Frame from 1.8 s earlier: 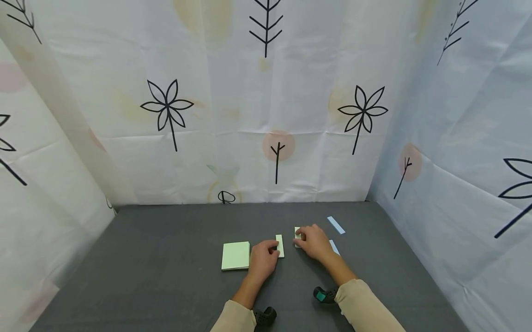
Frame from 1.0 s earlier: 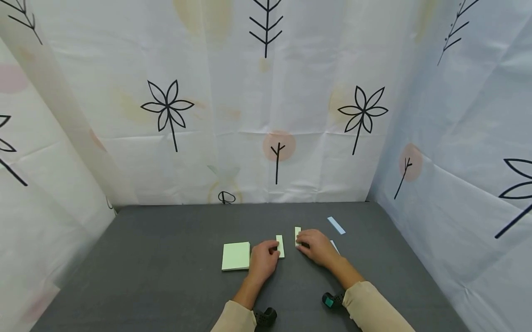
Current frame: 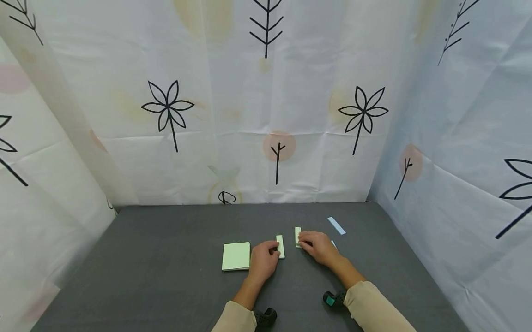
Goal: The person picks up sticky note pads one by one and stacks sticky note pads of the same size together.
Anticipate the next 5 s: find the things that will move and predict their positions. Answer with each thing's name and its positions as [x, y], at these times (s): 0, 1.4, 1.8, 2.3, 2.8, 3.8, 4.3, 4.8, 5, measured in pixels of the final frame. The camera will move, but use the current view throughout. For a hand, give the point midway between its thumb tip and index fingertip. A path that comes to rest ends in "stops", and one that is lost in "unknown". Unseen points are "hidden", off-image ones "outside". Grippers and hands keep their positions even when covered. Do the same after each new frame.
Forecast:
narrow pale green sticky note pad: [298, 237] [295, 244] [287, 246] [287, 246] [284, 246] stops
right hand: [298, 243] [295, 235] [287, 236] [285, 236] [283, 237] [280, 237] [279, 236] [283, 243] [282, 243]

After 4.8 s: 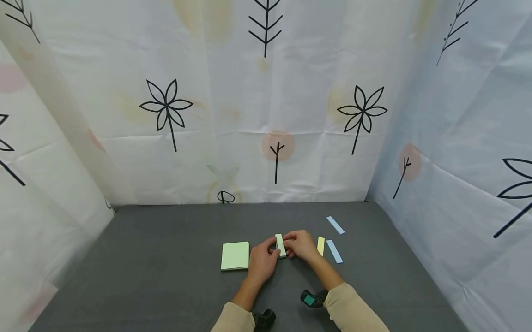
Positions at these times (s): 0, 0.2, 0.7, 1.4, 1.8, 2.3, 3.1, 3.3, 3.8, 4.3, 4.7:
narrow yellow sticky note pad: [321, 247] [321, 247] [321, 247] [321, 247] [319, 248] [319, 247] [299, 242] stops
right hand: [282, 242] [281, 243] [282, 242] [304, 235] [314, 244] [317, 247] [298, 241] [297, 241] [297, 249] stops

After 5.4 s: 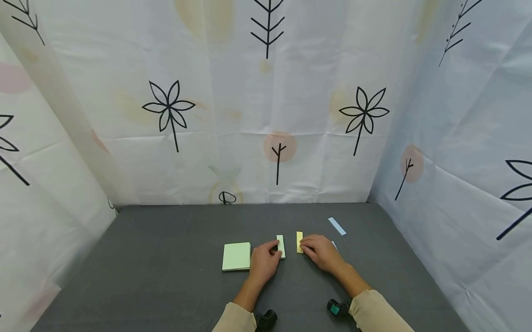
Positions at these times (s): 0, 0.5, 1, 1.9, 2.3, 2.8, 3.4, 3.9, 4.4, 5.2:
narrow yellow sticky note pad: [299, 243] [300, 243] [300, 243] [291, 242] [284, 244] stops
right hand: [300, 248] [298, 239] [300, 237] [291, 234] [283, 236] [281, 236] [280, 237] [281, 237] [308, 236] [331, 246]

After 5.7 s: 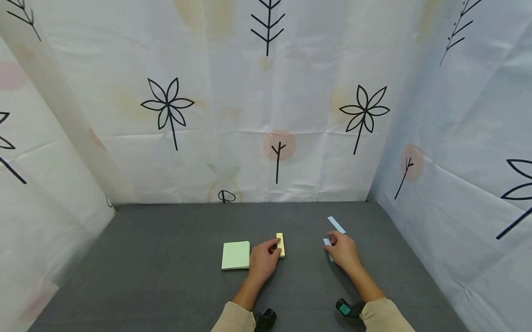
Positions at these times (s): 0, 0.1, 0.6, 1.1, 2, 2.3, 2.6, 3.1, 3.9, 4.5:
narrow light blue sticky note pad: [329, 250] [326, 249] [312, 239] stops
right hand: [326, 243] [323, 241] [309, 232] [308, 233] [311, 247] [311, 247] [312, 245] [312, 243] [311, 231] [313, 233]

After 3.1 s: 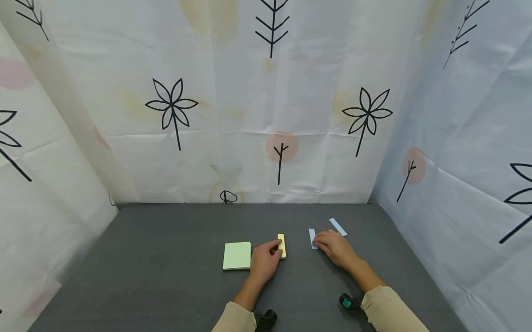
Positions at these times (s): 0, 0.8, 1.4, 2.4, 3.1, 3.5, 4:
narrow light blue sticky note pad: [313, 239] [313, 238] [314, 241] [302, 243] [286, 242] [282, 243] [282, 244]
right hand: [314, 244] [312, 233] [314, 234] [301, 233] [285, 235] [281, 235] [280, 236]

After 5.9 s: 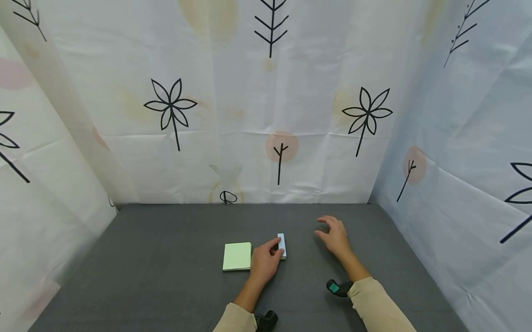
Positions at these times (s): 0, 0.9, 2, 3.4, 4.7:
narrow light blue sticky note pad: [337, 227] [335, 228] [320, 233] [315, 233] [315, 233]
right hand: [317, 227] [332, 229] [317, 239] [312, 241] [317, 230]

